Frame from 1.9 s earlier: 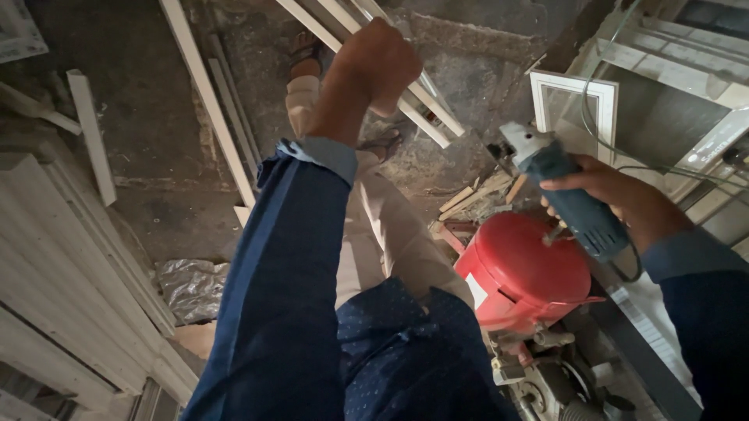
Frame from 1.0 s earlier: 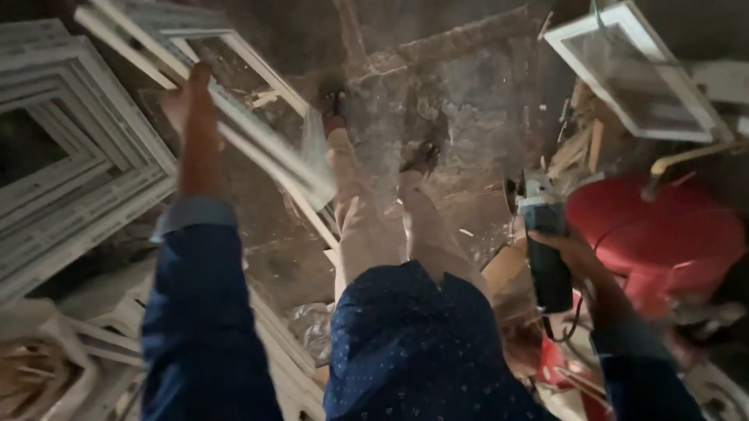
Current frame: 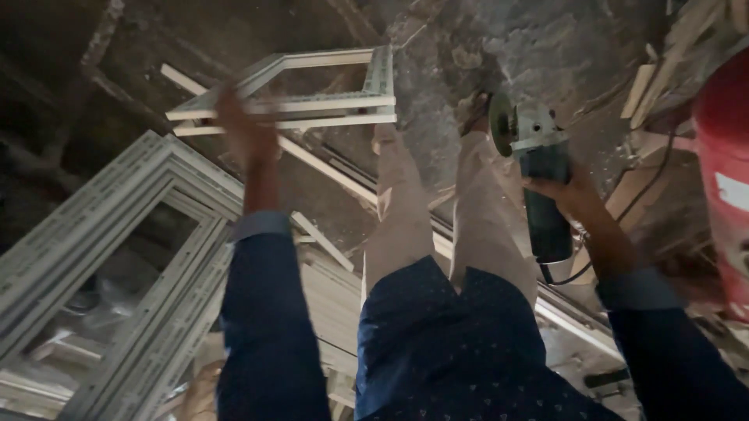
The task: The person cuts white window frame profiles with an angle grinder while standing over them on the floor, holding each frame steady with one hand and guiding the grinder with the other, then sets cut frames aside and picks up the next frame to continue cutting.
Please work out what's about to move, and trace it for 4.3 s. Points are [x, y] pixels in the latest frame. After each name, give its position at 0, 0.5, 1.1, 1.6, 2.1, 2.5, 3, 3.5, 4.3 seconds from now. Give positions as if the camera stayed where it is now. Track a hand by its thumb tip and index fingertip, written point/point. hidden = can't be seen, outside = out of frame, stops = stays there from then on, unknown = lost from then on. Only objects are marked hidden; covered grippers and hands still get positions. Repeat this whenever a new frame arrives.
blue angle grinder: [540, 178] [510, 176] [474, 157] [458, 143] [461, 142] [462, 140] [469, 130] stops
small white window frame: [304, 91] [298, 78] [322, 80] [319, 73] [320, 72] [318, 77] stops
left hand: [285, 98]/[249, 64] [316, 110]/[318, 59] [364, 103]/[353, 65] [363, 94]/[358, 53] [364, 96]/[355, 53] [359, 100]/[349, 66] [366, 103]/[352, 65] [368, 111]/[347, 78] [370, 109]/[352, 69]
right hand: [527, 184]/[535, 166] [495, 184]/[505, 158] [459, 167]/[473, 148] [440, 154]/[453, 139] [444, 154]/[461, 134] [445, 160]/[466, 132] [452, 147]/[470, 120] [450, 147]/[464, 124] [454, 150]/[461, 132]

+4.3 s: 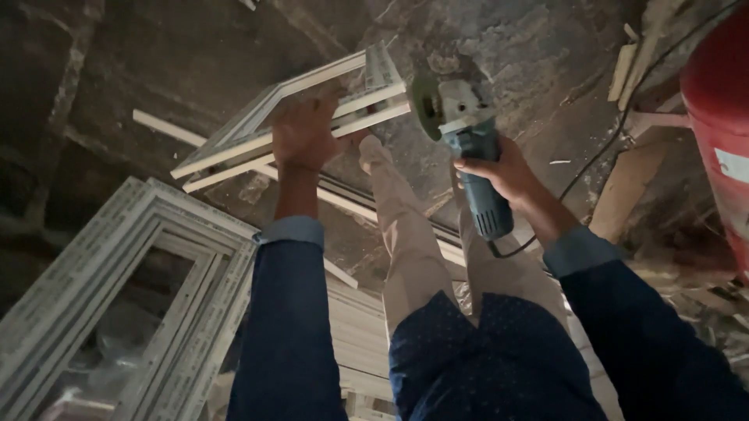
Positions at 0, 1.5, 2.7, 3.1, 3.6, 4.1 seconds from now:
blue angle grinder: [470, 146] [475, 118] [575, 131] [552, 124] [533, 112] [538, 102]
small white window frame: [300, 111] [301, 116] [302, 162] [333, 154] [343, 158] [345, 153]
left hand: [361, 132]/[337, 93] [361, 133]/[338, 104] [366, 167]/[358, 145] [375, 161]/[371, 144] [371, 162]/[368, 153] [373, 149]/[371, 144]
right hand: [457, 166]/[461, 144] [482, 155]/[504, 119] [555, 143]/[551, 126] [535, 143]/[534, 119] [519, 136]/[523, 112] [518, 126]/[519, 100]

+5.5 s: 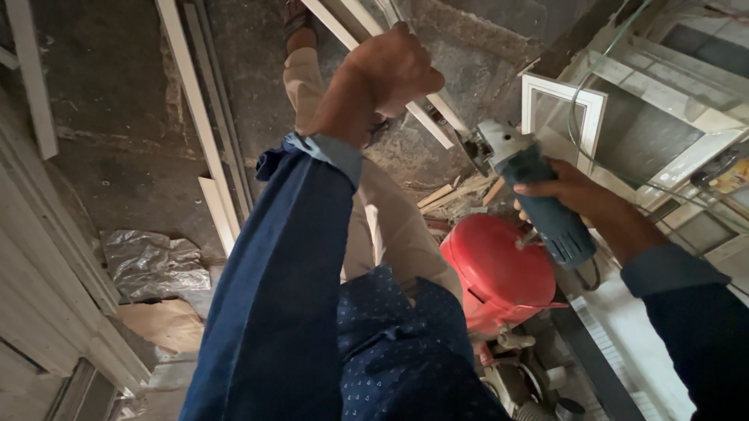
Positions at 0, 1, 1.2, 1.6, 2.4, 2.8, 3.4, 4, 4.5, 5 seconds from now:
blue angle grinder: [534, 191] [532, 207] [537, 198] [537, 194] [552, 214] [548, 308] [563, 307] [624, 289] [628, 318] [634, 356]
small white window frame: [384, 56] [383, 55] [383, 52] [390, 56] [376, 42] outside [237, 34] outside outside outside
left hand: [402, 89]/[416, 84] [397, 86]/[414, 83] [396, 86]/[410, 85] [398, 92]/[413, 86] [404, 92]/[423, 82] [439, 59]/[456, 44] [294, 149]/[258, 79] outside outside outside
right hand: [521, 191]/[517, 177] [521, 207]/[516, 198] [526, 200]/[520, 188] [530, 196]/[521, 184] [542, 215]/[539, 198] [571, 295]/[533, 299] [576, 300]/[549, 291] [679, 260]/[633, 238] [648, 251]/[596, 222] [536, 265]/[500, 247]

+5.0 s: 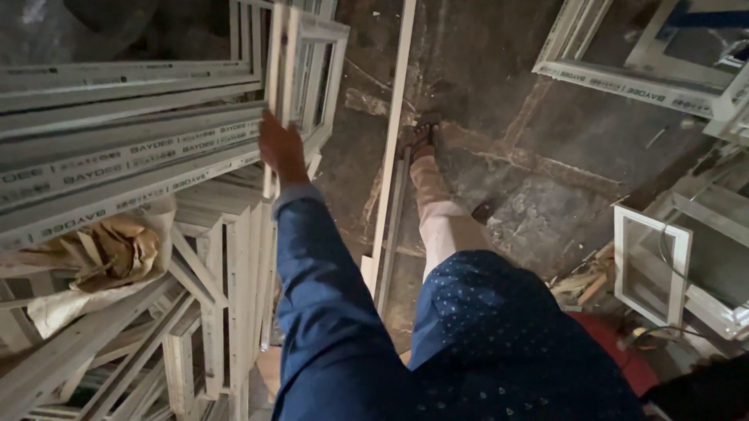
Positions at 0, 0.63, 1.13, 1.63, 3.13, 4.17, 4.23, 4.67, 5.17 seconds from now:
blue angle grinder: [708, 392] [678, 355] [705, 338] [717, 348] outside hidden hidden hidden hidden
small white window frame: [302, 96] [294, 57] stops
left hand: [291, 122]/[259, 104] [420, 170]/[413, 153] [533, 213]/[533, 197] [609, 267]/[598, 247] outside [589, 232]/[575, 224] [573, 243]/[559, 234] [469, 275]/[451, 276] [492, 236]/[468, 234]
right hand: [640, 333]/[614, 322] [683, 323]/[653, 309] [742, 341]/[714, 320] outside/[739, 338] [618, 362]/[603, 350] outside outside/[745, 258] [700, 182]/[691, 174] [510, 89]/[503, 82]

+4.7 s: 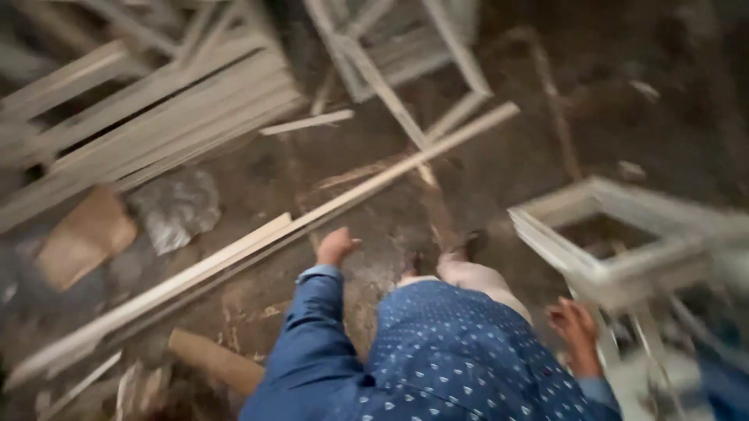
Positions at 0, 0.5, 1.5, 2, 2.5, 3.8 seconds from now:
left hand: [367, 237]/[354, 231] [421, 196]/[405, 191] [428, 84]/[420, 91] [369, 101]/[359, 111] [406, 88]/[395, 99] outside
right hand: [562, 296]/[559, 294] [514, 124]/[512, 126] unknown

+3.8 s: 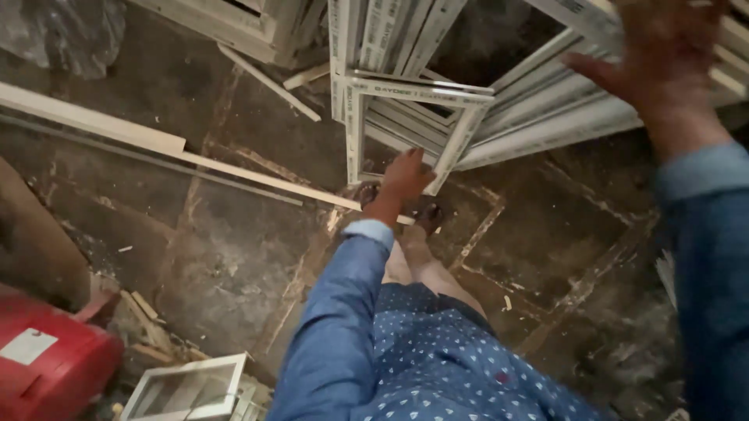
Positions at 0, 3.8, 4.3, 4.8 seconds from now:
left hand: [442, 169]/[427, 137] [371, 338]/[359, 330] [367, 359]/[354, 349] [320, 349]/[310, 344]

